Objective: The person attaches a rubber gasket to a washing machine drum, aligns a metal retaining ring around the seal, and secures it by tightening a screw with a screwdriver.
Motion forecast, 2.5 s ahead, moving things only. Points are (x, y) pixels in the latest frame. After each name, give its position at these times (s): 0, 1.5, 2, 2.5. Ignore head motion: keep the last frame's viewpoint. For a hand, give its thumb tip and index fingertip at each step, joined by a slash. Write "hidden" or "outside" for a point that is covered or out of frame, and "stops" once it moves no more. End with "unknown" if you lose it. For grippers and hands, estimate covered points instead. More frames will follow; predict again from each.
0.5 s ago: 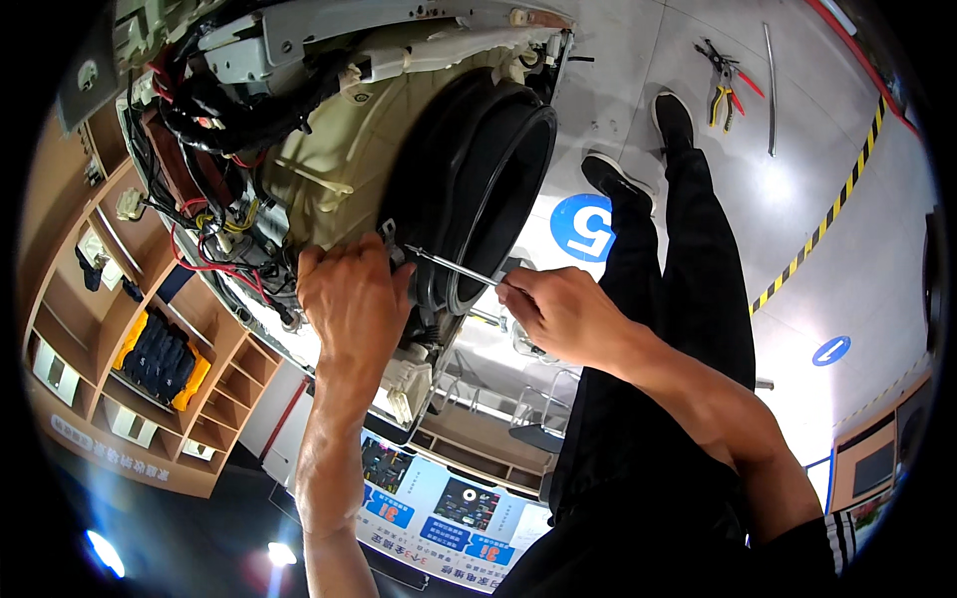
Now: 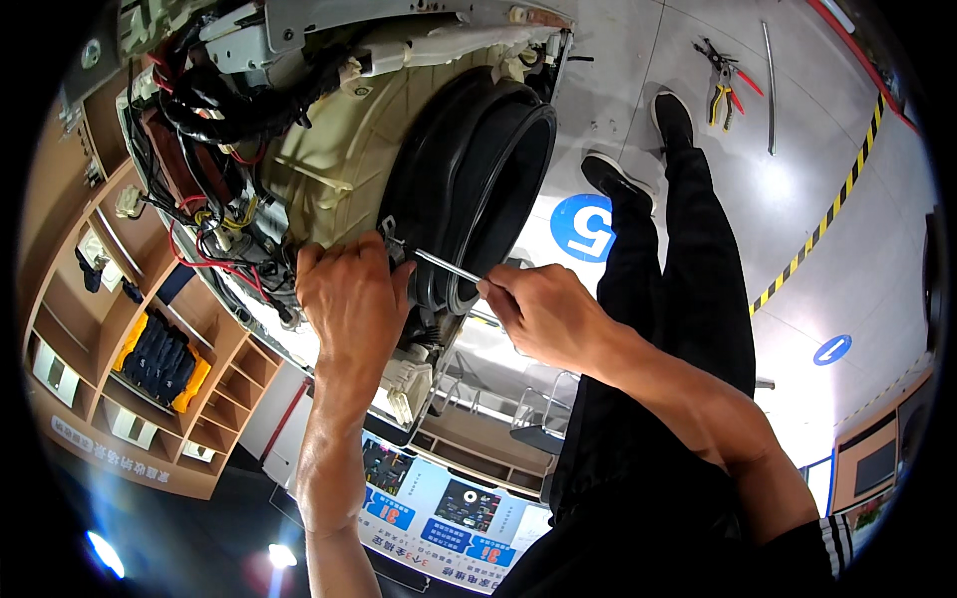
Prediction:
right hand: (489, 290)/(498, 302) (490, 297)/(492, 283) (487, 323)/(472, 292) (509, 320)/(507, 303)

